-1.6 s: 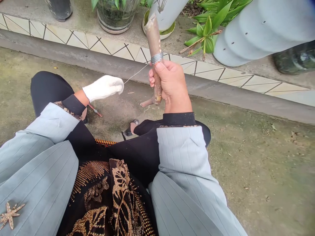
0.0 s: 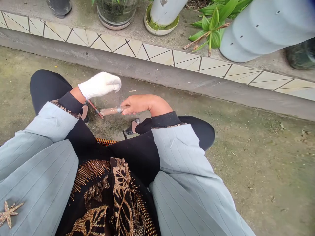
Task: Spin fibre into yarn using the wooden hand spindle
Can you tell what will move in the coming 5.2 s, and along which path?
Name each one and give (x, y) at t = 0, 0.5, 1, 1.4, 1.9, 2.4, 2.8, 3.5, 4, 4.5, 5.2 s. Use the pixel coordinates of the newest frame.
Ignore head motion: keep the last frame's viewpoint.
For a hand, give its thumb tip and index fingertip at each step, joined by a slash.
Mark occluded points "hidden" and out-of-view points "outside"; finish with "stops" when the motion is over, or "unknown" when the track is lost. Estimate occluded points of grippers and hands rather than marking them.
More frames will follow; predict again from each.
thick forked wooden stick wound with grey yarn: (122, 109) (154, 66) (125, 107) (169, 55) (126, 106) (158, 62) (131, 94) (171, 56) (137, 87) (144, 77) (123, 109)
left hand: (116, 89)/(116, 92) (123, 93)/(122, 98) (119, 93)/(118, 96) (124, 92)/(123, 97) (120, 92)/(120, 95) (122, 92)/(121, 96) (121, 91)/(121, 94) (124, 95)/(124, 99) (122, 96)/(123, 100) (119, 80)/(119, 87) (119, 89)/(120, 93)
right hand: (124, 115)/(127, 114) (147, 66)/(151, 74) (126, 115)/(130, 113) (159, 56)/(160, 65) (128, 112)/(131, 112) (152, 63)/(154, 74) (131, 100)/(133, 100) (164, 54)/(165, 64) (132, 94)/(136, 94) (139, 80)/(139, 85) (124, 115)/(129, 114)

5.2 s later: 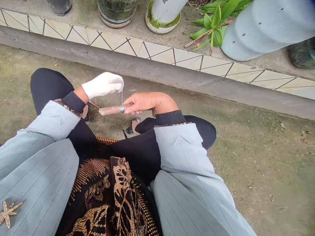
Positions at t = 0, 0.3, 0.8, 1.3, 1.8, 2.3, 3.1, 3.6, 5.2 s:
thick forked wooden stick wound with grey yarn: (124, 108) (142, 75) (139, 81) (141, 79) (143, 78) (130, 96) (138, 84) (141, 76) (134, 104)
thin reddish spindle stick with grey yarn: (95, 105) (95, 105) (95, 105) (95, 105) (95, 105) (95, 105) (95, 105) (95, 105) (99, 113)
left hand: (120, 88)/(120, 92) (123, 85)/(121, 91) (124, 97)/(123, 101) unknown
right hand: (124, 114)/(130, 113) (138, 76)/(141, 85) (134, 86)/(140, 89) (135, 84)/(140, 88) (137, 82)/(143, 86) (126, 100)/(133, 102) (132, 87)/(138, 90) (138, 78)/(138, 85) (132, 110)/(136, 110)

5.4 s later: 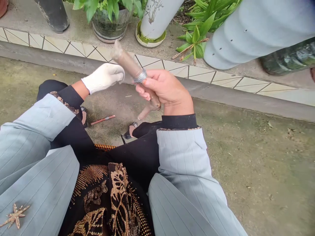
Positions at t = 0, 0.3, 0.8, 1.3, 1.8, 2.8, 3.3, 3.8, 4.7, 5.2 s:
thick forked wooden stick wound with grey yarn: (141, 78) (149, 55) (135, 88) (149, 71) (137, 79) (154, 63) (141, 86) (143, 77) (131, 103) (152, 68)
thin reddish spindle stick with grey yarn: (100, 119) (106, 114) (111, 109) (110, 114) (109, 114) (112, 115) (115, 116) (115, 115) (121, 116) (130, 113)
right hand: (138, 83)/(137, 88) (142, 56)/(146, 64) (132, 93)/(137, 95) (142, 75)/(145, 81) (131, 83)/(135, 89) (149, 65)/(154, 75) (139, 91)/(143, 93) (139, 81)/(144, 88) (130, 109)/(134, 110) (147, 72)/(151, 77)

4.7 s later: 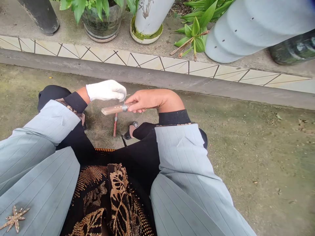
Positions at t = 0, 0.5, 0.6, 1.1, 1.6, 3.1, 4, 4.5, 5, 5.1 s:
thick forked wooden stick wound with grey yarn: (127, 107) (147, 69) (140, 78) (148, 68) (142, 79) (147, 69) (143, 73) (137, 86) (131, 83) (129, 87)
thin reddish spindle stick with grey yarn: (116, 123) (123, 122) (123, 122) (123, 122) (122, 120) (126, 120) (124, 118) (123, 117) (122, 119) (123, 119)
left hand: (123, 98)/(121, 100) (127, 92)/(125, 98) (125, 95)/(124, 100) (126, 84)/(124, 90) (123, 96)/(122, 101) (124, 82)/(122, 88) (121, 81)/(120, 88) (121, 96)/(120, 99) (117, 96)/(116, 101) (117, 101)/(116, 105)
right hand: (126, 113)/(130, 113) (142, 73)/(146, 78) (138, 83)/(142, 85) (144, 74)/(145, 79) (139, 84)/(144, 86) (143, 73)/(147, 81) (138, 79)/(143, 84) (132, 92)/(138, 92) (126, 83)/(131, 90) (124, 87)/(128, 92)

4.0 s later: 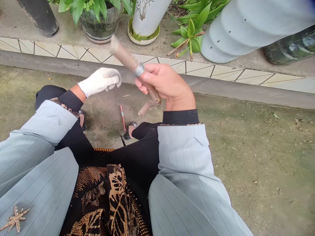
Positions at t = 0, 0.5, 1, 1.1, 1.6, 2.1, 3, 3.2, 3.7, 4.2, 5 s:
thick forked wooden stick wound with grey yarn: (140, 72) (135, 86) (128, 82) (127, 86) (113, 119) (131, 76) (123, 74) (122, 104) (147, 51) (119, 109) (119, 107)
thin reddish spindle stick with grey yarn: (123, 117) (121, 116) (121, 119) (121, 119) (123, 128) (114, 118) (117, 109) (121, 112) (116, 106) (111, 105) hidden
left hand: (119, 81)/(118, 88) (119, 95)/(118, 99) (115, 96)/(114, 101) (115, 100)/(114, 104) (111, 113)/(107, 117) (106, 106)/(104, 109) (117, 98)/(114, 106) (113, 104)/(108, 108) (117, 96)/(113, 103) (109, 93)/(105, 98) (111, 97)/(108, 101)
right hand: (135, 78)/(140, 83) (130, 92)/(136, 92) (123, 82)/(129, 90) (122, 87)/(126, 92) (115, 125)/(115, 123) (125, 72)/(128, 78) (122, 79)/(126, 81) (124, 107)/(128, 108) (141, 47)/(141, 61) (123, 114)/(126, 114) (121, 110)/(125, 112)

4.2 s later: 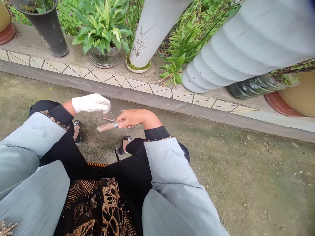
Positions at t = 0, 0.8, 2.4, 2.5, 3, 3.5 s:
thick forked wooden stick wound with grey yarn: (117, 124) (116, 122) (128, 101) (125, 108) (149, 80) (118, 119)
thin reddish spindle stick with grey yarn: (109, 120) hidden hidden (103, 115) (106, 113) (109, 108)
right hand: (120, 129)/(122, 129) (118, 125)/(121, 127) (127, 105)/(130, 107) (125, 112)/(128, 114) (144, 79)/(142, 88) (118, 125)/(123, 125)

